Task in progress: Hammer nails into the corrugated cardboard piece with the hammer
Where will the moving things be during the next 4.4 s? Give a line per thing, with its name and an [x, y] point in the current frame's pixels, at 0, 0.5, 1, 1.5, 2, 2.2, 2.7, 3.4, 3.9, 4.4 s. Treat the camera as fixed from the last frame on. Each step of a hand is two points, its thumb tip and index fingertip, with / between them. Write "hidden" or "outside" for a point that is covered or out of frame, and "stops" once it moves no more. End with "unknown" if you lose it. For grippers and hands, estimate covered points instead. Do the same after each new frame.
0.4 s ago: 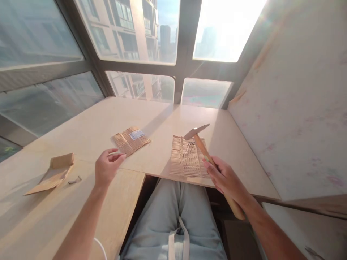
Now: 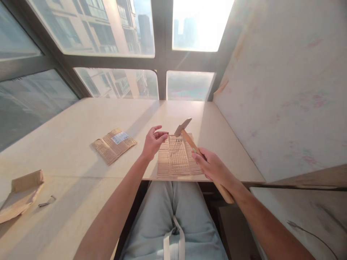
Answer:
small dark nail: [166, 134] [173, 137] [175, 139] [175, 138] [174, 139] [175, 139] [174, 141] [175, 140] [175, 140] hidden
left hand: [168, 135]/[162, 128] [175, 138]/[171, 130] [175, 138]/[173, 131] [175, 139]/[174, 132] [174, 140]/[174, 133] [174, 140]/[174, 134] [174, 141]/[175, 135] [173, 141]/[175, 134] [170, 141]/[170, 132] [82, 185]/[79, 180]
right hand: [193, 154]/[196, 161] [191, 149]/[193, 155] [192, 150]/[194, 156] [193, 150]/[194, 156] [191, 153]/[193, 158] [192, 151]/[194, 158] [192, 154]/[194, 159] [194, 154]/[196, 161] [196, 154]/[197, 160] [187, 162]/[188, 165]

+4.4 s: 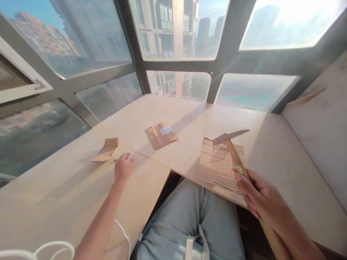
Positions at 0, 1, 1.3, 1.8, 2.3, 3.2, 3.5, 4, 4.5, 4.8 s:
wooden-handled hammer: [242, 173] [228, 179] [231, 179] [244, 180] [253, 178] [247, 173] [247, 173] [247, 173] [245, 171] [243, 169]
small dark nail: [116, 161] [107, 163] [115, 157] [193, 140] [222, 140] [218, 140] stops
left hand: [131, 159]/[130, 155] [112, 165]/[112, 159] [123, 156]/[122, 150] [193, 143]/[191, 136] [214, 144]/[215, 137] [211, 145]/[214, 137] [211, 145]/[214, 138] [212, 145]/[213, 146] stops
right hand: [231, 173]/[228, 176] [224, 191]/[221, 182] [227, 189]/[223, 180] [238, 181]/[231, 176] [247, 178]/[240, 178] [241, 173]/[236, 172] [241, 173]/[236, 174] [241, 173]/[235, 175] [240, 172]/[235, 176] [238, 171]/[236, 178]

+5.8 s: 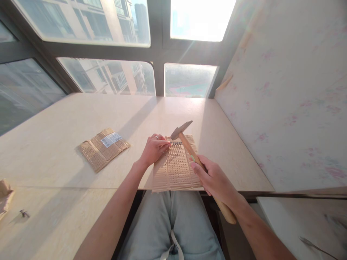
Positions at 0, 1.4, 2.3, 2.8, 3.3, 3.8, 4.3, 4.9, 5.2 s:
wooden-handled hammer: [197, 160] [196, 163] [197, 161] [203, 160] [205, 174] [200, 182] [202, 185] [210, 183] [214, 178]
small dark nail: [24, 213] [24, 213] [24, 213] [24, 213] [24, 213] [24, 213] [22, 215] [110, 160] [158, 140]
left hand: [170, 145]/[171, 146] [170, 145]/[170, 147] [170, 145]/[171, 147] [170, 145]/[171, 146] [67, 192]/[70, 188] [25, 222]/[27, 220] [15, 223]/[27, 224] [111, 161]/[117, 160] [161, 141]/[162, 141]
right hand: [192, 163]/[193, 170] [190, 162]/[192, 168] [191, 162]/[192, 168] [197, 161]/[197, 168] [200, 183]/[196, 178] [197, 198]/[192, 183] [198, 201]/[196, 184] [204, 192]/[201, 181] [209, 186]/[205, 177]

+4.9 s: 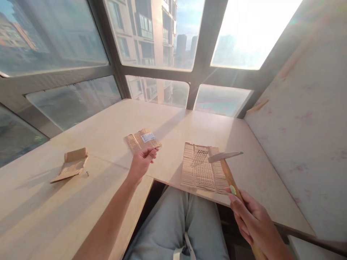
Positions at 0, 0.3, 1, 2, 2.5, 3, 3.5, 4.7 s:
wooden-handled hammer: [235, 191] [238, 188] [237, 184] [230, 172] [227, 172] [229, 175] [230, 176] [229, 173]
small dark nail: [155, 149] [189, 144] [196, 150] [196, 150] [192, 142] [192, 140] [195, 147] [196, 151]
left hand: [158, 150]/[158, 151] [193, 145]/[193, 146] [196, 150]/[197, 149] [195, 150]/[197, 152] [192, 144]/[191, 145] [194, 144]/[193, 141] [196, 148]/[196, 148] [196, 151]/[197, 150]
right hand: [229, 195]/[224, 189] [233, 192]/[228, 188] [231, 185]/[226, 185] [223, 172]/[219, 173] stops

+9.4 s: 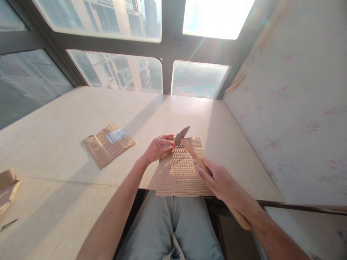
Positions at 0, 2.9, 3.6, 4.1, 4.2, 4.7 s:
wooden-handled hammer: [204, 168] [229, 204] [230, 200] [227, 195] stops
small dark nail: [10, 224] [38, 202] [166, 152] [143, 155] [144, 156] [144, 151]
left hand: [175, 148]/[176, 148] [59, 190]/[63, 183] [164, 146]/[159, 142] [145, 144]/[143, 143] [146, 144]/[144, 143] [148, 140]/[147, 142]
right hand: [198, 168]/[200, 175] [230, 226]/[216, 201] [230, 210]/[219, 200] [226, 207]/[214, 194] [226, 208]/[214, 195] [223, 207]/[213, 195]

